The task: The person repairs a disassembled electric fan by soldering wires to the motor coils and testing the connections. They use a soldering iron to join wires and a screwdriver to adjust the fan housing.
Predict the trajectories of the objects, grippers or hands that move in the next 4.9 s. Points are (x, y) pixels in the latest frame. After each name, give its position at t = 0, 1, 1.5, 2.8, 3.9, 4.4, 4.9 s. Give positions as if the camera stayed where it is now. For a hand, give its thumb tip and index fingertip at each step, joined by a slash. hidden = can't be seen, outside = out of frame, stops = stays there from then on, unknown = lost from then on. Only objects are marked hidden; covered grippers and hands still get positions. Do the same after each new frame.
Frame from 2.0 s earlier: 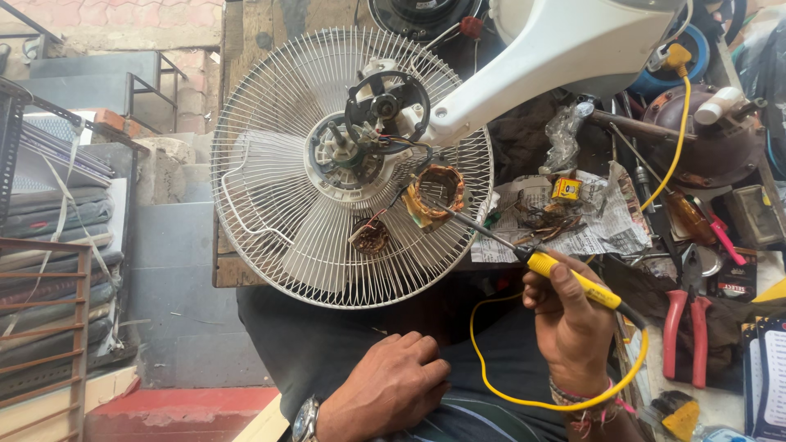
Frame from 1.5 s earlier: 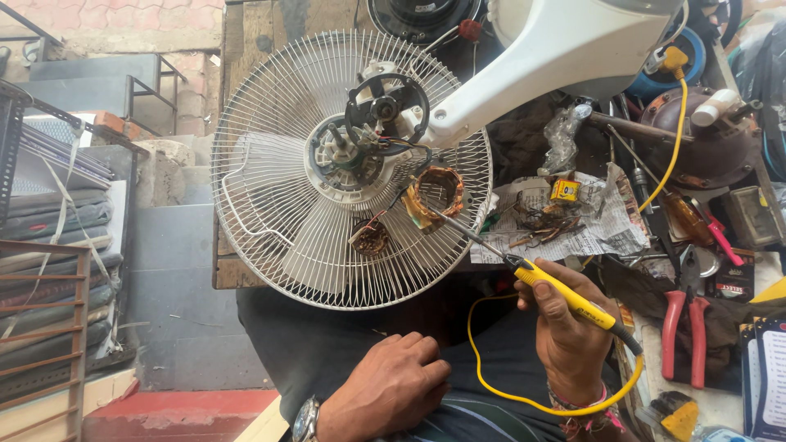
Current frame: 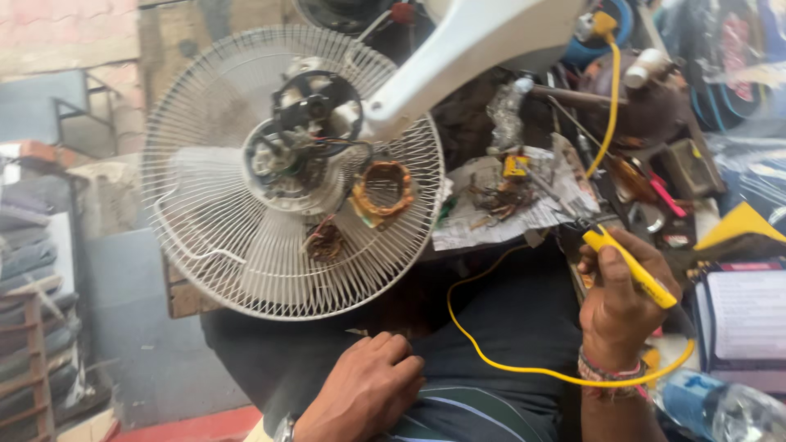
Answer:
yellow soldering iron: (610, 250) (618, 242) (611, 236) stops
right hand: (612, 250)/(613, 238) (614, 234)/(624, 221) (600, 229)/(614, 216) stops

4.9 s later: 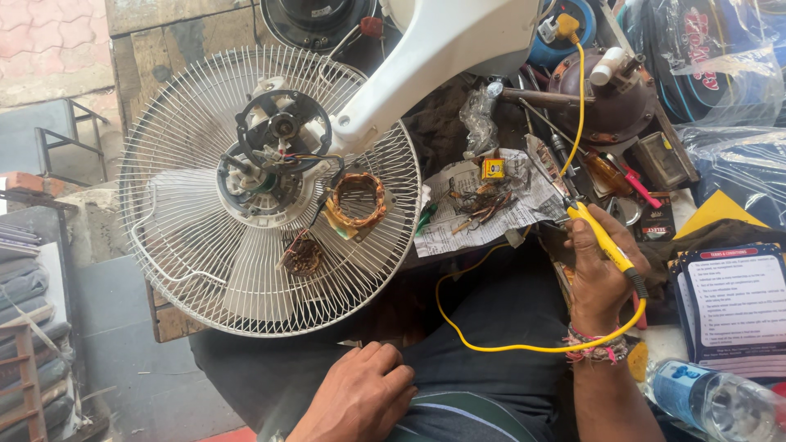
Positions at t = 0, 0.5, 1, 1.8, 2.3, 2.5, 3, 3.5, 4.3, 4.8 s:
yellow soldering iron: (589, 227) (586, 226) (584, 225) (584, 225) (583, 225) (583, 224) (584, 225) (596, 223) (517, 265) (466, 279)
right hand: (579, 220)/(592, 208) (576, 220)/(588, 208) (574, 219)/(585, 207) (575, 220)/(585, 208) (573, 219)/(586, 207) (573, 218)/(586, 206) (574, 218)/(585, 206) (623, 217)/(604, 229) (519, 268)/(517, 250) (455, 292)/(463, 263)

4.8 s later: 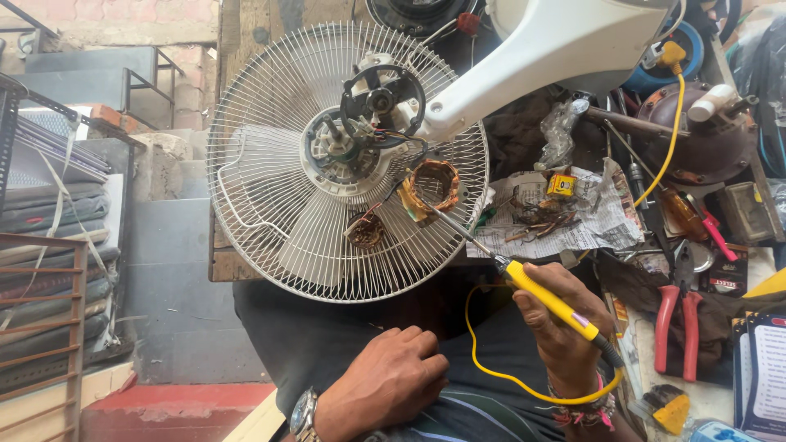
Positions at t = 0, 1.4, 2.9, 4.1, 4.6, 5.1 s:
yellow soldering iron: (531, 284) (536, 286) (530, 265) (542, 267) (626, 261) (277, 223)
left hand: (440, 389)/(431, 377) (440, 393)/(431, 379) (440, 391)/(433, 377) (441, 391)/(430, 380) (442, 392)/(432, 379) (407, 378)/(403, 373)
right hand: (517, 294)/(530, 268) (523, 295)/(537, 266) (525, 272)/(533, 246) (538, 274)/(545, 250) (606, 283)/(630, 274) (293, 274)/(274, 252)

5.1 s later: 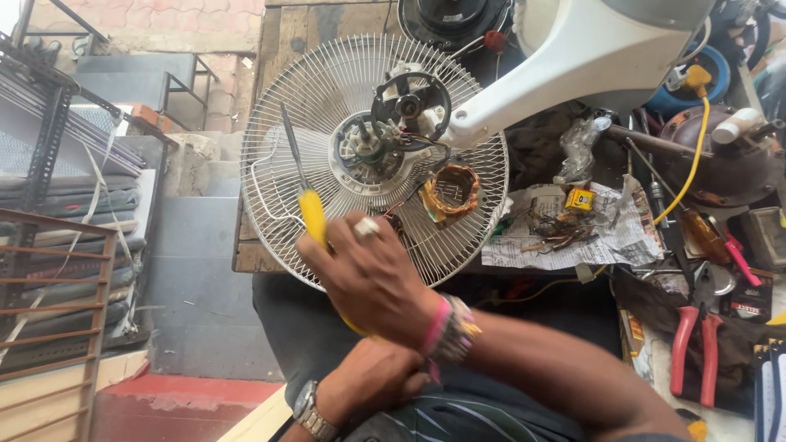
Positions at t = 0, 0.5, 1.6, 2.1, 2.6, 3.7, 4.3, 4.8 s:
yellow soldering iron: (313, 215) (314, 156) (336, 207) stops
left hand: (422, 379)/(418, 373) (400, 377)/(389, 369) (427, 381)/(418, 370) (510, 379)/(502, 368) (590, 338)/(585, 324) (694, 115)/(678, 94) (733, 117)/(714, 89) (599, 345)/(613, 328)
right hand: (324, 265)/(308, 242) (306, 199)/(319, 188) (703, 101)/(716, 69) (656, 90)/(670, 58) (689, 86)/(719, 70) (694, 88)/(719, 75) (686, 79)/(716, 65) (606, 134)/(623, 116)

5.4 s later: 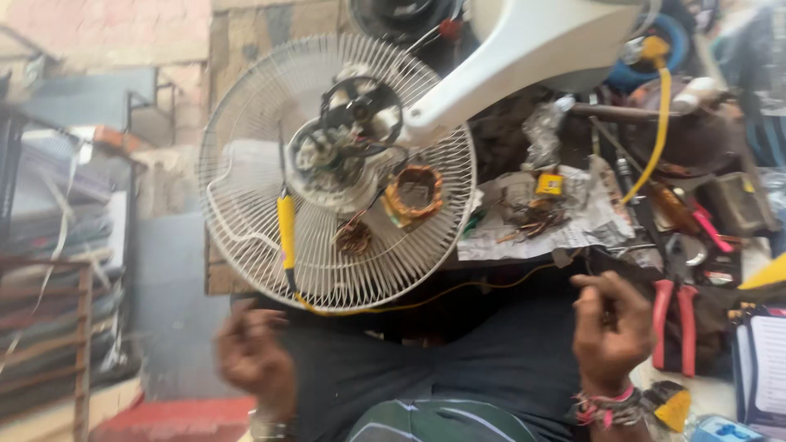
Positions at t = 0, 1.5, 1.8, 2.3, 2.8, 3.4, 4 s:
yellow soldering iron: (286, 217) (286, 217) (286, 217) (286, 217) (286, 217) (286, 217) (301, 238)
left hand: (263, 319)/(256, 310) (194, 260)/(195, 263) (192, 266)/(194, 268) (193, 260)/(194, 264) (192, 257)/(193, 261) (311, 282)/(285, 278) (323, 245)/(283, 224)
right hand: (589, 292)/(605, 279) (561, 375)/(605, 345) (558, 382)/(609, 342) (557, 385)/(604, 344) (555, 384)/(600, 343) (558, 381)/(600, 340) (556, 383)/(600, 334)

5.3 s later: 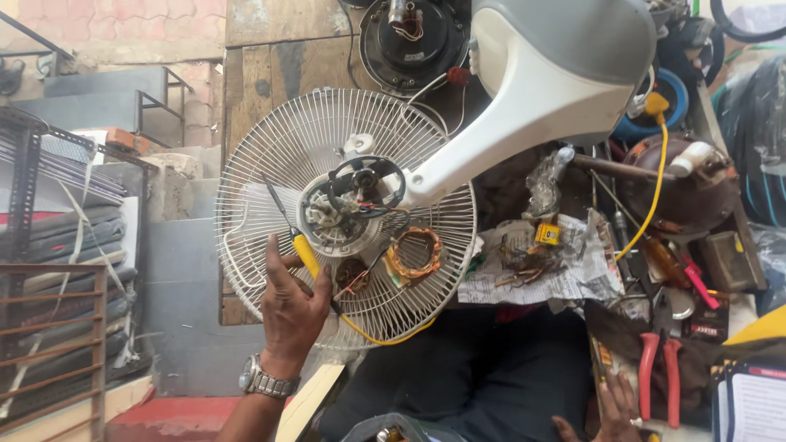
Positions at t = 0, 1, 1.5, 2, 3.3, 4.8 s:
yellow soldering iron: (306, 252) (346, 330) outside outside (733, 258) (733, 258)
small dark copper motor coil: (351, 275) (351, 275) (351, 275) (351, 275) (351, 275) (397, 339)
left hand: (325, 273)/(269, 238) (373, 328)/(299, 266) (518, 384)/(446, 289) (281, 263)/(217, 234) (264, 271)/(216, 267) (404, 344)/(370, 298)
right hand: (556, 413)/(606, 384) (488, 410)/(524, 371) (762, 407)/(734, 372) outside (552, 167)/(543, 157) (466, 354)/(465, 322)

